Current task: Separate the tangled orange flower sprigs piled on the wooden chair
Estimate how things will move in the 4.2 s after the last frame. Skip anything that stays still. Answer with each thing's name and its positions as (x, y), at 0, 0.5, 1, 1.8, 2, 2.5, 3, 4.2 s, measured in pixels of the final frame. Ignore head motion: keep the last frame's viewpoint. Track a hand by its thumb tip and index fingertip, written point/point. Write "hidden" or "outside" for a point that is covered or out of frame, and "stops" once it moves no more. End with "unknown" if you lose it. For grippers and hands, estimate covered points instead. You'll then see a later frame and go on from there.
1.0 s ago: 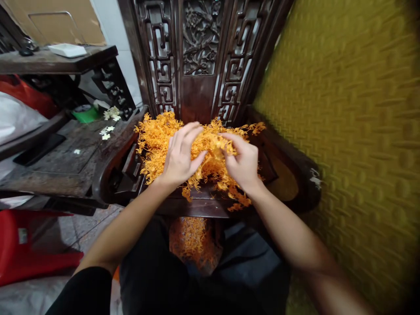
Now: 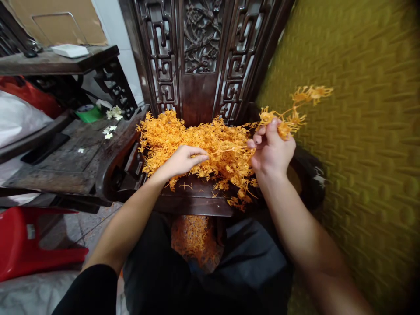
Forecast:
orange flower sprig with long stem: (276, 124) (228, 139) (238, 143) (231, 153) (230, 171) (216, 181) (215, 175) (221, 176)
left hand: (207, 157)/(209, 160) (193, 138)/(192, 143) (193, 133)/(191, 135) (182, 136)/(182, 139) (186, 136)/(187, 136) (202, 154)/(210, 146) (197, 147)/(197, 121) (198, 156)/(202, 150)
right hand: (272, 116)/(267, 126) (219, 148)/(233, 120) (203, 153)/(215, 129) (251, 133)/(243, 120) (228, 154)/(229, 125) (207, 148)/(209, 155) (209, 155)/(213, 158) (212, 154)/(214, 157)

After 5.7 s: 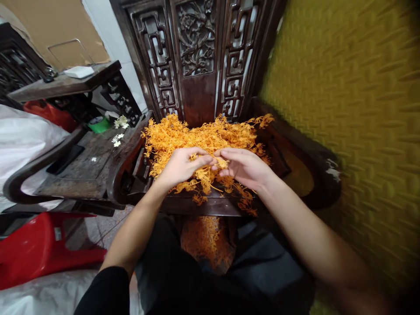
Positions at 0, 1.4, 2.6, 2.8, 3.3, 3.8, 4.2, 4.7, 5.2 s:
orange flower sprig with long stem: (210, 173) (212, 184) (216, 182) (217, 175) (218, 163) (215, 174) (215, 168) (233, 157) (225, 154)
left hand: (213, 156)/(211, 160) (200, 153)/(185, 169) (203, 141)/(204, 151) (198, 136)/(198, 145) (223, 161)/(205, 170) (214, 148)/(202, 163) (215, 147)/(206, 165) (216, 157)/(203, 175) (196, 146)/(201, 147)
right hand: (220, 153)/(216, 155) (229, 169)/(234, 169) (205, 164)/(200, 164) (227, 147)/(218, 138) (219, 150)/(216, 140) (211, 156)/(216, 159) (215, 146)/(220, 155) (230, 132)/(238, 141) (225, 141)/(228, 148)

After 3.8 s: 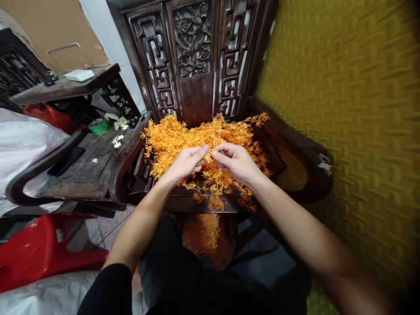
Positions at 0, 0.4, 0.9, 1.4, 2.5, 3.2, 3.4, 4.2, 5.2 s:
orange flower sprig with long stem: (214, 171) (214, 165) (231, 155) (223, 151) (225, 151) hidden hidden hidden outside
left hand: (213, 146)/(202, 161) (214, 145)/(205, 162) (214, 154)/(202, 171) (195, 144)/(200, 145) (214, 162)/(211, 164) (83, 99)/(126, 133) unknown
right hand: (210, 153)/(215, 156) (214, 144)/(219, 152) (228, 130)/(235, 139) (223, 139)/(226, 145) (226, 139)/(223, 139) unknown

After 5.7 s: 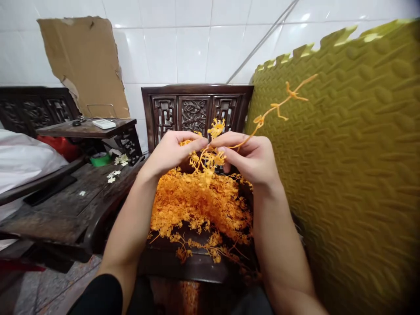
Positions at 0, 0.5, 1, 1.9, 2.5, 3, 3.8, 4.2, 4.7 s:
orange flower sprig with long stem: (220, 147) (213, 162) (215, 168) (212, 153) (197, 161) (204, 160) (200, 163) (199, 162) (215, 151)
handful of small orange florets: hidden (191, 147) (156, 135) hidden hidden hidden hidden hidden hidden
left hand: (211, 140)/(206, 150) (208, 146)/(204, 151) (157, 116)/(153, 130) (203, 185)/(200, 186) (204, 178)/(193, 163) (200, 174)/(195, 187) (197, 176)/(196, 182) (200, 181)/(196, 192) (212, 203)/(200, 220)
right hand: (216, 149)/(211, 147) (202, 160)/(210, 158) (205, 159)/(212, 162) (206, 152)/(211, 148) (195, 162)/(199, 161) (201, 160)/(205, 160) (190, 164)/(211, 165) (194, 165)/(212, 168) (211, 146)/(227, 153)

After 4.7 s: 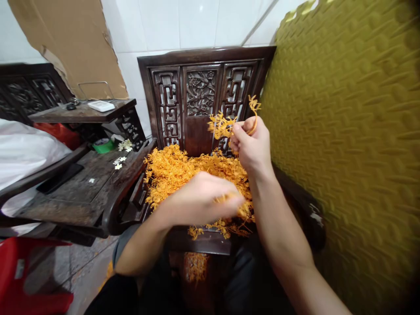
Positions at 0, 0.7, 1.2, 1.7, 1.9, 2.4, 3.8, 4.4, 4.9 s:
orange flower sprig with long stem: (233, 129) (208, 144) (212, 148) (227, 142) (223, 145) (206, 162) (223, 142) (218, 153) (232, 146)
left hand: (235, 189)/(221, 207) (170, 137)/(177, 137) (209, 166)/(198, 140) (199, 153)/(202, 154) (203, 162)/(203, 167) (180, 143)/(186, 152) (184, 151)/(191, 145) (203, 155)/(193, 165) unknown
right hand: (229, 123)/(247, 130) (210, 145)/(204, 141) (204, 157)/(205, 156) (217, 147)/(225, 147) (213, 150)/(223, 145) (210, 167)/(217, 160) (213, 148)/(216, 144) (207, 164)/(209, 164) (217, 153)/(249, 155)

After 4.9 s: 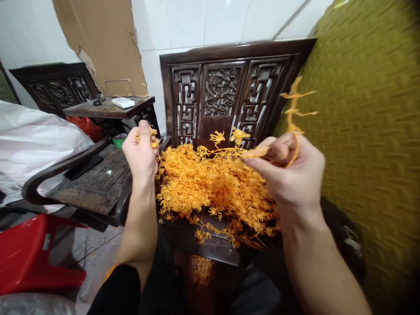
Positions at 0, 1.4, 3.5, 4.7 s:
orange flower sprig with long stem: (256, 151) (234, 150) (225, 184) (221, 160)
right hand: (237, 156)/(276, 162) (222, 148)/(221, 159) (219, 186)/(226, 192) (215, 167)/(223, 177)

